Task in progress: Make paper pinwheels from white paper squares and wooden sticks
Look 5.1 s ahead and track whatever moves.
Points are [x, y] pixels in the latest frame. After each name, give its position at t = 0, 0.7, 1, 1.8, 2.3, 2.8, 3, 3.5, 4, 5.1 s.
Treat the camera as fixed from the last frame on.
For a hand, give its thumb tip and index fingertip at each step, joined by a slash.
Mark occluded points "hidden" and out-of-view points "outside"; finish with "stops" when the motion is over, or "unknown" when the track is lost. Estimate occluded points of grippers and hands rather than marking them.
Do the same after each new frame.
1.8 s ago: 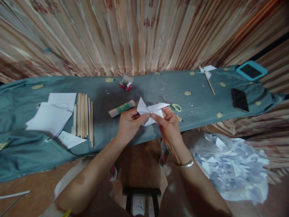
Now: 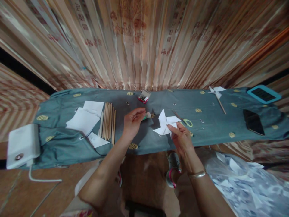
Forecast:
white paper pinwheel head: [166, 125] [159, 123] [162, 123] [161, 124] [162, 138] [169, 135] [169, 135] [169, 134] [171, 128] [151, 137]
wooden stick: [112, 125] hidden hidden [127, 127] [156, 141] [161, 141] [161, 141] [162, 140] [156, 146] [150, 163]
small metal thumbtack: [167, 125] [160, 124] [163, 123] [161, 124] hidden hidden hidden hidden [171, 128] [152, 137]
left hand: [147, 114]/[146, 110] [117, 113]/[119, 112] [115, 118]/[114, 118] [131, 118]/[130, 118] [163, 139]/[161, 137] [166, 139]/[163, 138] [166, 140]/[164, 139] [166, 139]/[164, 139] [165, 140]/[163, 136] [155, 153]/[151, 146]
right hand: [167, 126]/[170, 123] [161, 124]/[164, 122] [163, 124]/[166, 122] [161, 125]/[164, 123] [168, 140]/[167, 137] [177, 137]/[173, 133] [177, 136]/[173, 133] [176, 136]/[175, 134] [173, 128]/[173, 127] [153, 138]/[154, 133]

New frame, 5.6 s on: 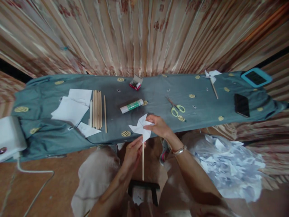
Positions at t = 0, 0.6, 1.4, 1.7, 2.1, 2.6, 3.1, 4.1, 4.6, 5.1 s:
white paper pinwheel head: [142, 127] [142, 128] [142, 128] [142, 127] [142, 127] [143, 126] [154, 113] [155, 101] [153, 99] [159, 103]
wooden stick: [143, 153] [143, 151] [145, 150] [145, 149] [146, 150] [145, 149] [151, 140] [153, 122] [153, 121] [155, 125]
small metal thumbtack: hidden hidden hidden hidden hidden [143, 126] [154, 113] [155, 101] [153, 99] [159, 103]
left hand: [146, 140]/[144, 136] [146, 139]/[144, 136] [146, 139]/[144, 136] [146, 139]/[144, 136] [145, 142]/[145, 139] [147, 145]/[144, 142] [156, 134]/[152, 131] [156, 118]/[153, 116] [156, 117]/[153, 116] [159, 121]/[156, 119]
right hand: [143, 128]/[144, 123] [144, 128]/[144, 124] [143, 128]/[143, 123] [143, 128]/[143, 123] [143, 128]/[144, 123] [143, 128]/[145, 123] [164, 107]/[161, 109] [166, 107]/[165, 110] [161, 110]/[160, 114] [165, 106]/[162, 107]

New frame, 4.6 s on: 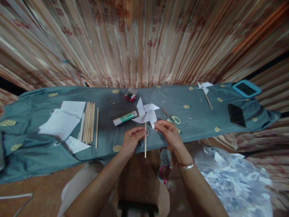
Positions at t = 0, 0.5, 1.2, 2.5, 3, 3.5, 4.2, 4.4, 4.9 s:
white paper pinwheel head: [146, 113] [152, 117] [152, 138] [150, 140] [151, 140] [150, 140] [151, 121] [151, 118] [150, 116]
wooden stick: [146, 135] [148, 139] [150, 166] [150, 165] [151, 164] [149, 165] [146, 147] [147, 142] [146, 140]
small metal thumbtack: [146, 113] [152, 117] [152, 138] hidden hidden hidden [151, 121] [151, 118] [150, 116]
left hand: [149, 132]/[146, 129] [152, 135]/[149, 133] [154, 158]/[152, 156] [153, 159]/[152, 155] [155, 159]/[154, 156] [153, 159]/[153, 156] [151, 142]/[150, 138] [151, 138]/[149, 135] [150, 136]/[148, 133]
right hand: [154, 124]/[154, 127] [157, 120]/[155, 120] [152, 133]/[158, 115] [151, 139]/[155, 130] [152, 139]/[155, 131] [151, 139]/[156, 132] [166, 112]/[162, 113] [163, 112]/[160, 114] [159, 114]/[159, 116]

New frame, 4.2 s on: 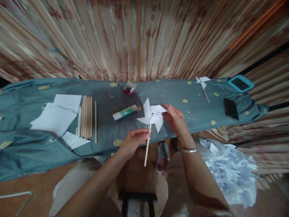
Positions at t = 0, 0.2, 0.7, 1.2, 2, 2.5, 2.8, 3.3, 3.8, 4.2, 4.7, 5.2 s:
white paper pinwheel head: [153, 114] [152, 111] [151, 109] [149, 107] [146, 105] [147, 107] [147, 106] [147, 107] [152, 110] [149, 108] [146, 106] [145, 106]
wooden stick: [148, 140] [148, 136] [147, 133] [145, 131] [143, 128] [145, 130] [145, 129] [145, 130] [147, 134] [145, 131] [145, 129] [145, 129]
small metal thumbtack: [153, 114] [152, 111] [151, 109] [149, 107] [145, 105] [148, 107] [148, 106] [147, 107] [153, 110] [149, 108] [146, 106] [145, 106]
left hand: [153, 135]/[151, 132] [153, 131]/[150, 128] [152, 130]/[149, 126] [150, 126]/[146, 123] [147, 124]/[143, 120] [148, 126]/[145, 122] [149, 126]/[145, 122] [149, 127]/[145, 123] [151, 130]/[148, 126] [149, 128]/[147, 125] [148, 126]/[145, 123] [148, 126]/[145, 122]
right hand: [168, 105]/[163, 107] [165, 105]/[161, 107] [161, 106]/[161, 109] [158, 108]/[157, 111] [150, 116]/[148, 120] [154, 114]/[155, 117] [151, 116]/[152, 119] [163, 111]/[163, 117] [163, 108]/[163, 110] [160, 110]/[161, 111] [156, 112]/[157, 115] [154, 113]/[154, 116]

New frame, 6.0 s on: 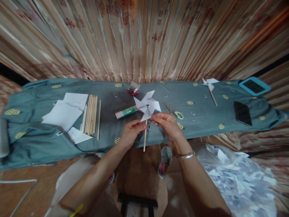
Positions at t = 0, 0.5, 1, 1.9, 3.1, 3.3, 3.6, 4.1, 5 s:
white paper pinwheel head: [148, 105] [154, 110] [154, 110] [154, 110] [153, 110] [154, 109] [152, 111] [147, 118] [145, 118]
wooden stick: [146, 128] [147, 134] [147, 133] [146, 132] [139, 129] [140, 120] [149, 116] stops
small metal thumbtack: [148, 105] [154, 110] [154, 110] [155, 110] [154, 110] [154, 109] [152, 111] [147, 120] [145, 119]
left hand: [149, 125]/[147, 122] [152, 131]/[150, 126] [152, 131]/[151, 126] [151, 129]/[149, 126] [146, 121]/[145, 121] [144, 118]/[143, 114] [144, 118]/[143, 107] [144, 121]/[141, 112] [145, 122]/[144, 119]
right hand: [151, 116]/[152, 119] [169, 106]/[167, 108] [164, 110]/[164, 110] [157, 112]/[157, 113] [153, 111]/[155, 108] [154, 110]/[156, 106] [152, 113]/[152, 108] [147, 121]/[146, 113] [145, 120]/[146, 117]

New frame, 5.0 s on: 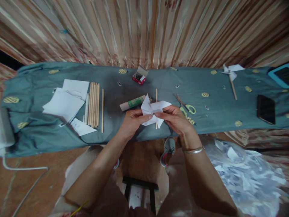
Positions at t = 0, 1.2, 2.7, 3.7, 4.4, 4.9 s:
white paper pinwheel head: [154, 113] [151, 100] [147, 98] [155, 105] [153, 108] [153, 108]
small metal thumbtack: [154, 113] hidden [165, 105] hidden hidden hidden
left hand: [154, 117]/[152, 113] [152, 104]/[151, 102] [149, 101]/[148, 100] [158, 108]/[156, 106] [156, 111]/[153, 111] [156, 112]/[154, 111]
right hand: [155, 115]/[154, 110] [157, 104]/[156, 100] [166, 104]/[165, 106] [166, 106]/[165, 104] [160, 115]/[154, 111] [160, 116]/[154, 112]

